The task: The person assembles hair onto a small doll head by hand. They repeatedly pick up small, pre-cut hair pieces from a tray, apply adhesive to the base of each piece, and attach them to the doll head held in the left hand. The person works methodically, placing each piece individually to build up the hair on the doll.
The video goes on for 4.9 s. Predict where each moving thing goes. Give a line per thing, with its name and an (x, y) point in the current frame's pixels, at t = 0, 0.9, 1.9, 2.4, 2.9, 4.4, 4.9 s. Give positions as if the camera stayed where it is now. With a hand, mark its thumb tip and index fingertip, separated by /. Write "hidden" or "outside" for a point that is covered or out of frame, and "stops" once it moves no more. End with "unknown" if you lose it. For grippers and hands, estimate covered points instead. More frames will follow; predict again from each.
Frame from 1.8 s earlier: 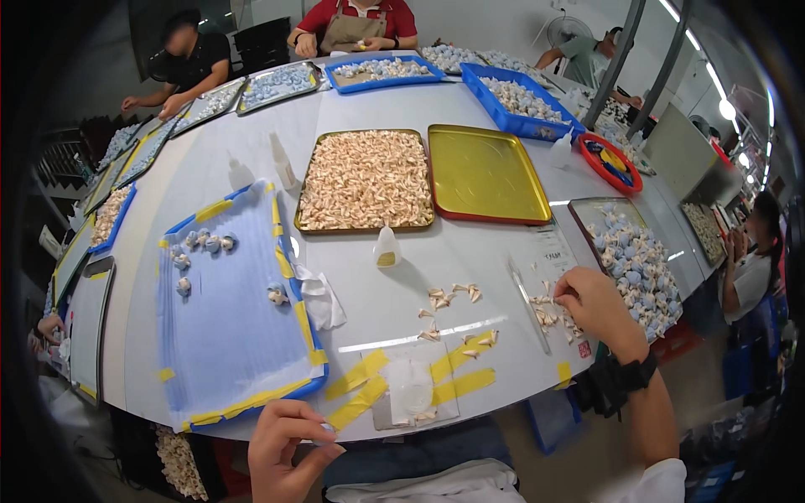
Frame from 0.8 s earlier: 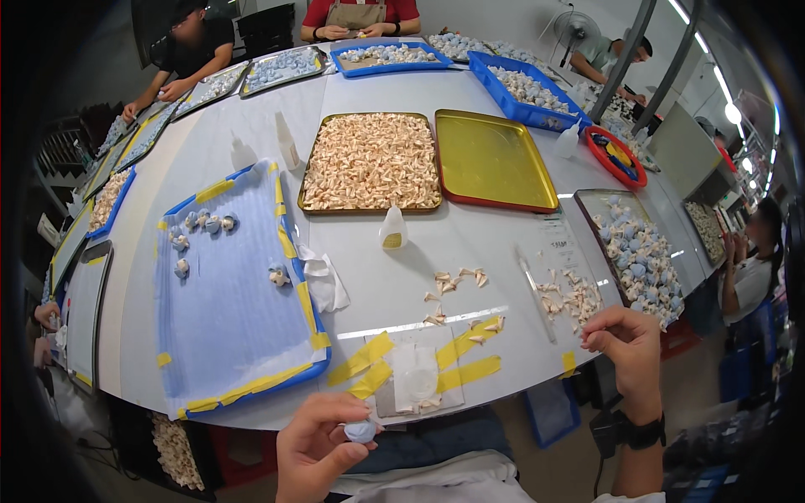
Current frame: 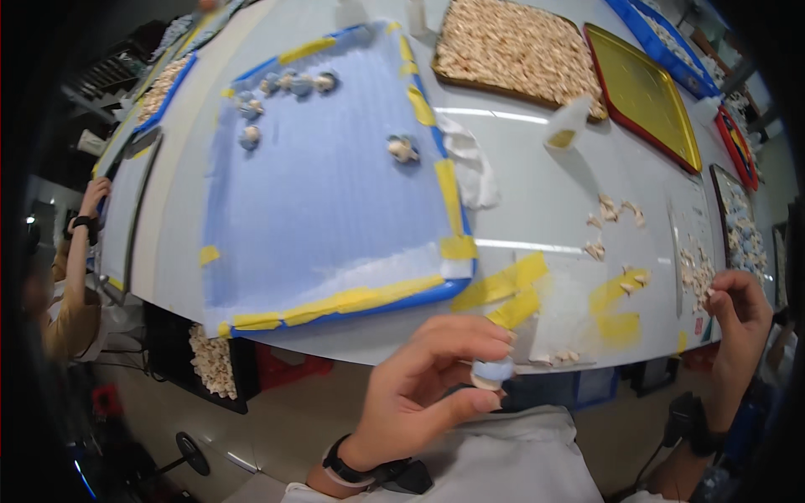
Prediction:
blue-haired doll head: (492, 372) (514, 376) (549, 405) (540, 428) (511, 380) (527, 396) (531, 412)
small cream piece with red tip: (709, 293) (577, 330) (577, 433) (554, 430) (520, 389) (505, 391) (510, 414)
small cream piece with red tip: hidden hidden hidden hidden (618, 265) (589, 336) (544, 413)
left hand: (500, 400)/(496, 348) (533, 405)/(504, 340) (548, 429)/(557, 383) (548, 424)/(560, 395) (533, 419)/(517, 352) (543, 446)/(527, 367) (542, 468)/(522, 383)
right hand: (714, 294)/(718, 290) (588, 319)/(600, 311) (581, 428)/(598, 419) (565, 411)/(575, 420) (633, 266)/(637, 255) (604, 342)/(612, 331) (567, 409)/(567, 412)

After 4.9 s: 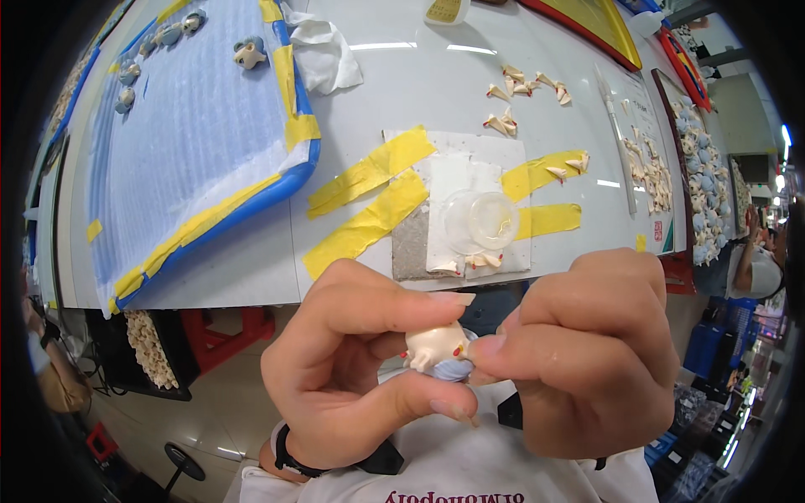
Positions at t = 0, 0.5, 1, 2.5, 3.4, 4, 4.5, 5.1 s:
blue-haired doll head: (440, 351) (616, 275) (704, 167) hidden hidden hidden hidden hidden
blue-haired doll head: (249, 53) (249, 53) (249, 53) (368, 357) (391, 312) (428, 318) (419, 314) (409, 311)
small cream piece with red tip: hidden hidden hidden hidden (518, 228) (500, 345) (478, 360) (423, 333)
left hand: (473, 438)/(422, 306) (507, 349)/(508, 301) (142, 260)/(121, 214) (378, 388)/(380, 325) (448, 371)/(408, 281) (457, 389)/(436, 284) (480, 376)/(457, 320) (443, 362)/(401, 287)
right hand: (504, 341)/(499, 348) (604, 300)/(609, 231) (705, 179)/(703, 156) (671, 222)/(675, 206) (550, 213)/(551, 191) (512, 306)/(542, 302) (510, 325)/(489, 341) (537, 126)/(531, 108)

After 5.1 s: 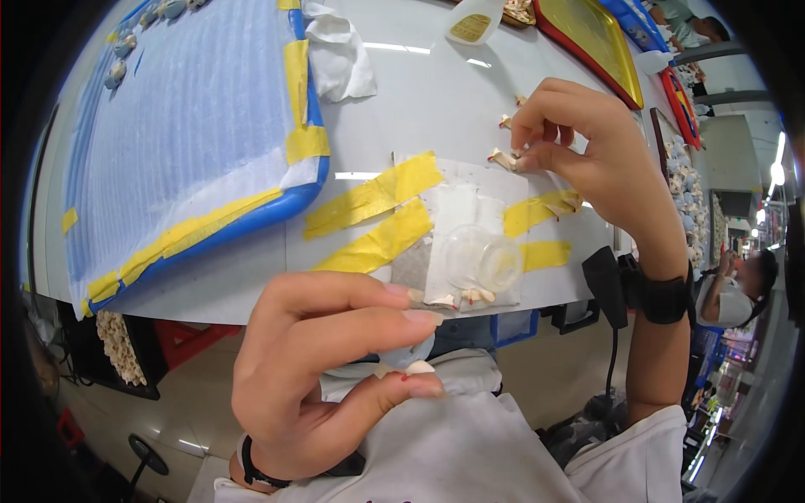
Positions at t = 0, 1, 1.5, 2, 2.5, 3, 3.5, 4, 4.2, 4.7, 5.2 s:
blue-haired doll head: (410, 352) (421, 350) (406, 349) (419, 384) (427, 359) (440, 377) (530, 361) (705, 236) hidden hidden hidden
small cream piece with red tip: (418, 368) (434, 364) (389, 358) (389, 357) (390, 357) (407, 382) hidden hidden hidden hidden hidden
small cream piece with red tip: (516, 161) (628, 228) (653, 253) (577, 238) (513, 259) (464, 373) hidden hidden hidden hidden hidden
left hand: (433, 394)/(401, 326) (447, 397)/(425, 327) (460, 417)/(403, 306) (436, 415)/(404, 364) (457, 425)/(415, 320) (474, 451)/(421, 331) (502, 396)/(513, 350) (65, 247)/(56, 200) unknown
right hand: (538, 161)/(536, 143) (644, 241)/(635, 225) (656, 246)/(649, 233) (587, 240)/(602, 231) (537, 272)/(552, 258) (477, 379)/(493, 373) (514, 391)/(545, 314) (705, 242)/(714, 223) (663, 206)/(664, 175) (631, 183)/(637, 176) (636, 190)/(641, 183)

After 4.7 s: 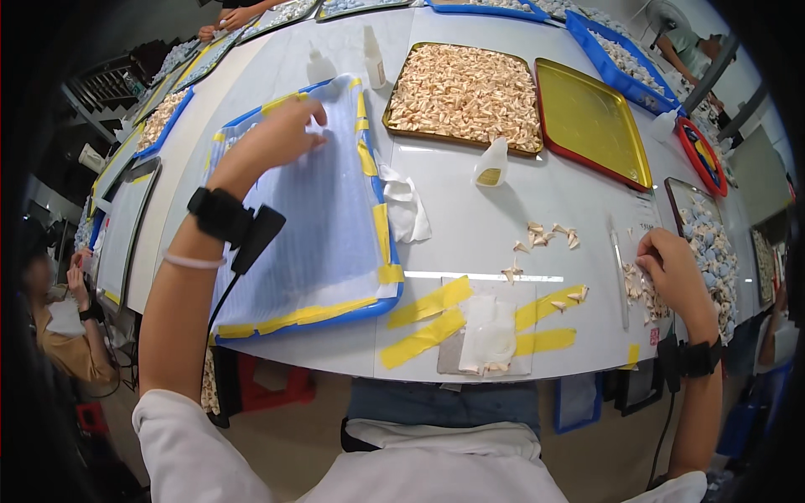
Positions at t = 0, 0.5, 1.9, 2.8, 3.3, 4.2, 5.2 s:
blue-haired doll head: (291, 146) (263, 161) (464, 399) (459, 409) (457, 415) (430, 400) (456, 400)
small cream piece with red tip: hidden hidden (512, 338) (483, 388) (465, 415) (436, 404) (432, 391)
small cream piece with red tip: hidden hidden hidden hidden (542, 239) (610, 334) (496, 398)
left hand: (318, 142)/(317, 124) (272, 185)/(274, 156) (462, 423)/(459, 368) (480, 421)/(477, 397) (475, 431)/(457, 388) (456, 430)/(428, 377) (468, 429)/(445, 366)
right hand: (644, 261)/(648, 254) (650, 265)/(653, 259) (535, 335)/(531, 322) (488, 399)/(494, 405) (559, 243)/(556, 226) (614, 340)/(615, 328) (501, 394)/(514, 392)

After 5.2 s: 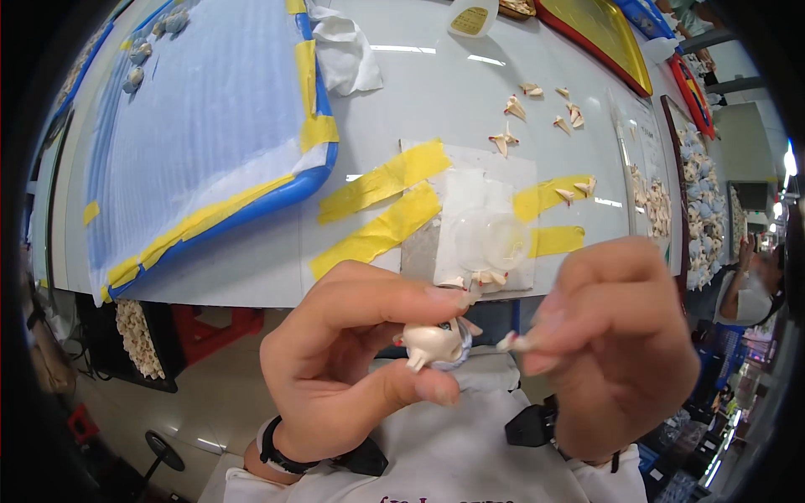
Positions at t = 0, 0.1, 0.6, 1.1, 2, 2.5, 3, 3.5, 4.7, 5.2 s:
blue-haired doll head: (436, 343) (441, 348) (444, 359) (671, 224) hidden hidden hidden hidden hidden hidden
blue-haired doll head: (133, 78) (133, 78) (133, 78) (133, 78) (133, 78) (99, 82) (327, 364) (361, 325) hidden (402, 351)
small cream piece with red tip: (400, 340) (406, 349) (410, 369) hidden hidden hidden hidden hidden hidden hidden
small cream piece with red tip: (511, 342) (477, 354) (469, 363) hidden hidden hidden hidden hidden hidden hidden
small cream piece with red tip: hidden hidden hidden hidden hidden hidden (664, 207) (521, 242) (466, 378) (422, 364)
left hand: (477, 410)/(416, 289) (478, 429)/(417, 294) (472, 436)/(424, 316) (439, 369)/(381, 307) (114, 74)/(117, 67) (121, 45)/(122, 70) (350, 429)/(324, 309) (378, 355)/(360, 281) (471, 395)/(454, 337) (439, 379)/(405, 315)
right hand: (516, 334)/(545, 333) (498, 341)/(523, 343) (501, 355)/(501, 359) (671, 241)/(672, 206) (676, 189)/(679, 184) (712, 231)/(712, 225) (666, 213)/(680, 200) (560, 230)/(561, 217) (512, 353)/(529, 366) (537, 124)/(535, 106)

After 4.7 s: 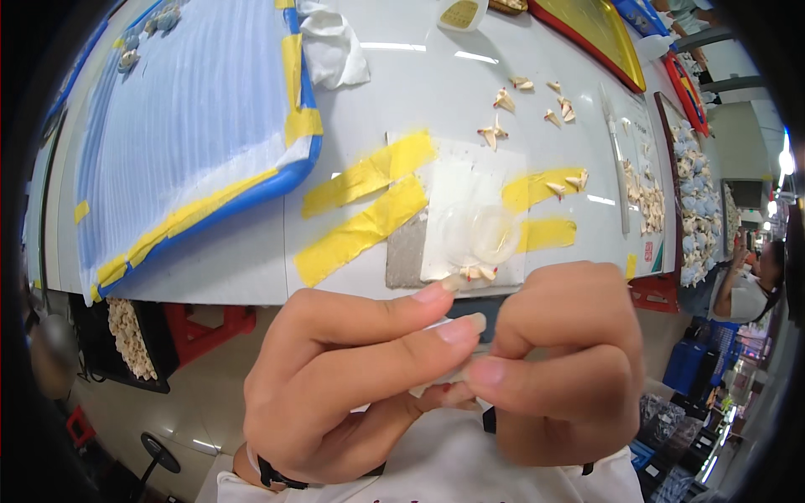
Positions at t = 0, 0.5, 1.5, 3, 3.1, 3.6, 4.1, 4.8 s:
blue-haired doll head: hidden (390, 351) (391, 335) (425, 353) (424, 359) (614, 262) hidden hidden
small cream piece with red tip: (455, 379) (410, 364) (396, 357) (387, 361) (386, 369) hidden hidden hidden
small cream piece with red tip: hidden (505, 118) (647, 258) (455, 355) (453, 358) hidden hidden hidden
left hand: (462, 396)/(443, 336) (428, 379)/(390, 313) (444, 394)/(348, 281) (465, 432)/(390, 311) (451, 432)/(381, 320) (477, 385)/(416, 314) (194, 309)/(173, 256) (169, 9)/(170, 2)
right hand: (504, 353)/(521, 367) (530, 118)/(527, 99) (651, 259)/(659, 240) (479, 345)/(493, 358) (476, 348)/(487, 359) (627, 287)/(642, 224) (712, 208)/(720, 187) (673, 195)/(671, 186)

